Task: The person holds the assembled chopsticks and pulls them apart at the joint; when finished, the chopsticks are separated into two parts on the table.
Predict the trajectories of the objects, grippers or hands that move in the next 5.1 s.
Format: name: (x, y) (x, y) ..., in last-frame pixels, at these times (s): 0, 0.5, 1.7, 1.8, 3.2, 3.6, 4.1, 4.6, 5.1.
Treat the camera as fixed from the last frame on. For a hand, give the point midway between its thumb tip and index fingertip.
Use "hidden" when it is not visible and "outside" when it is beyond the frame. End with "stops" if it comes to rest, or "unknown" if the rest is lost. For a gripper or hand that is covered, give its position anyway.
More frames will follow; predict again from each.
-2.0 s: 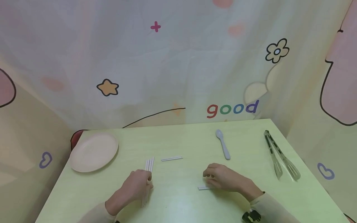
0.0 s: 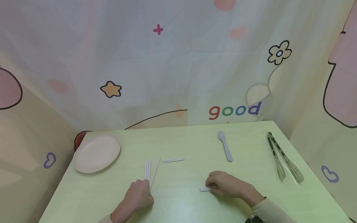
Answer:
white chopstick tip half: (150, 190) (147, 190) (144, 176) (145, 175) (163, 169) (169, 167) (172, 165) (173, 161) (174, 154)
white chopstick handle half: (157, 168) (158, 169) (164, 164) (165, 162) (186, 164) (191, 164) (192, 163) (193, 158) (194, 152)
left hand: (150, 191) (147, 191) (141, 178) (142, 177) (156, 168) (161, 166) (166, 163) (169, 159) (171, 153)
right hand: (209, 185) (209, 185) (208, 185) (208, 185) (201, 163) (199, 161) (197, 161) (198, 155) (199, 149)

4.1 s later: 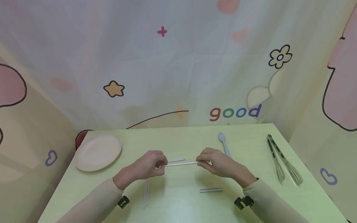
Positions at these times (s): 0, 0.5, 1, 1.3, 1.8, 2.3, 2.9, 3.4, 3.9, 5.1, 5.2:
white chopstick tip half: (173, 165) (174, 160) (176, 154) (175, 151) (174, 153) (151, 145) (160, 147) (161, 148) (163, 148) (168, 150) (169, 150)
white chopstick handle half: (194, 163) (194, 158) (196, 151) (195, 150) (194, 152) (220, 143) (211, 151) (212, 154) (212, 159) (209, 170) (209, 171)
left hand: (167, 163) (170, 159) (173, 153) (172, 151) (171, 153) (151, 147) (157, 147) (157, 149) (159, 148) (165, 148) (166, 148)
right hand: (198, 161) (199, 156) (200, 150) (199, 148) (198, 151) (219, 144) (213, 149) (214, 152) (214, 156) (211, 166) (211, 167)

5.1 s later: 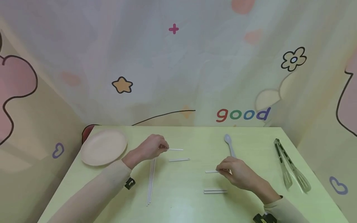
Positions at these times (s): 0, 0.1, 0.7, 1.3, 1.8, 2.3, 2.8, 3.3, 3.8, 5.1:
white chopstick tip half: (174, 149) (175, 150) (176, 149) (178, 153) (179, 155) (180, 156) stops
white chopstick handle half: (215, 172) (215, 173) (215, 179) (215, 182) (216, 185) (216, 186) stops
left hand: (171, 147) (171, 147) (173, 147) (176, 150) (177, 152) (178, 153) (178, 154) (178, 155) (178, 155) (174, 154)
right hand: (217, 168) (217, 169) (217, 174) (217, 177) (218, 179) (219, 181) (218, 182) stops

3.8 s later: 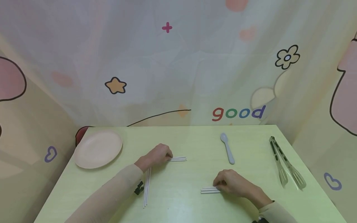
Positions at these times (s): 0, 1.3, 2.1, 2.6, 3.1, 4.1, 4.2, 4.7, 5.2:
white chopstick tip half: (147, 194) (147, 194) (147, 194) (147, 194) (149, 193) (152, 190) stops
white chopstick handle half: (150, 172) (150, 172) (150, 172) (150, 172) (150, 172) (158, 170) (158, 170) (158, 171) (162, 171)
left hand: (174, 155) (170, 154) (153, 162) (154, 176) (154, 184) (157, 188) stops

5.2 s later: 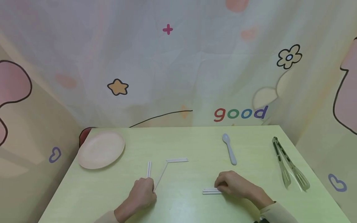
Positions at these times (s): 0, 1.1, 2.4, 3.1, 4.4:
white chopstick tip half: (155, 190) (154, 186) (158, 166) (156, 151) (166, 142)
white chopstick handle half: (163, 172) (170, 170) (178, 158) (172, 137) (185, 138)
left hand: (156, 188) (155, 184) (156, 165) (156, 151) (162, 143)
right hand: (216, 183) (216, 184) (216, 183) (215, 184) (213, 169)

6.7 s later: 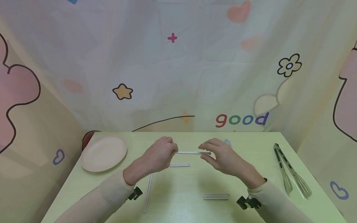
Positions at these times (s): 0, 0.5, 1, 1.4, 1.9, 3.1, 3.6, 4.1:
white chopstick tip half: (181, 152) (181, 153) (179, 155) (178, 156) (152, 154) (164, 153) (167, 154) (171, 154)
white chopstick handle half: (201, 153) (200, 153) (197, 155) (196, 156) (217, 158) (219, 171) (218, 176) (217, 182)
left hand: (178, 150) (178, 151) (178, 153) (174, 154) (152, 151) (165, 152) (168, 152) (172, 152)
right hand: (201, 151) (197, 152) (198, 153) (195, 154) (218, 154) (217, 166) (216, 171) (215, 177)

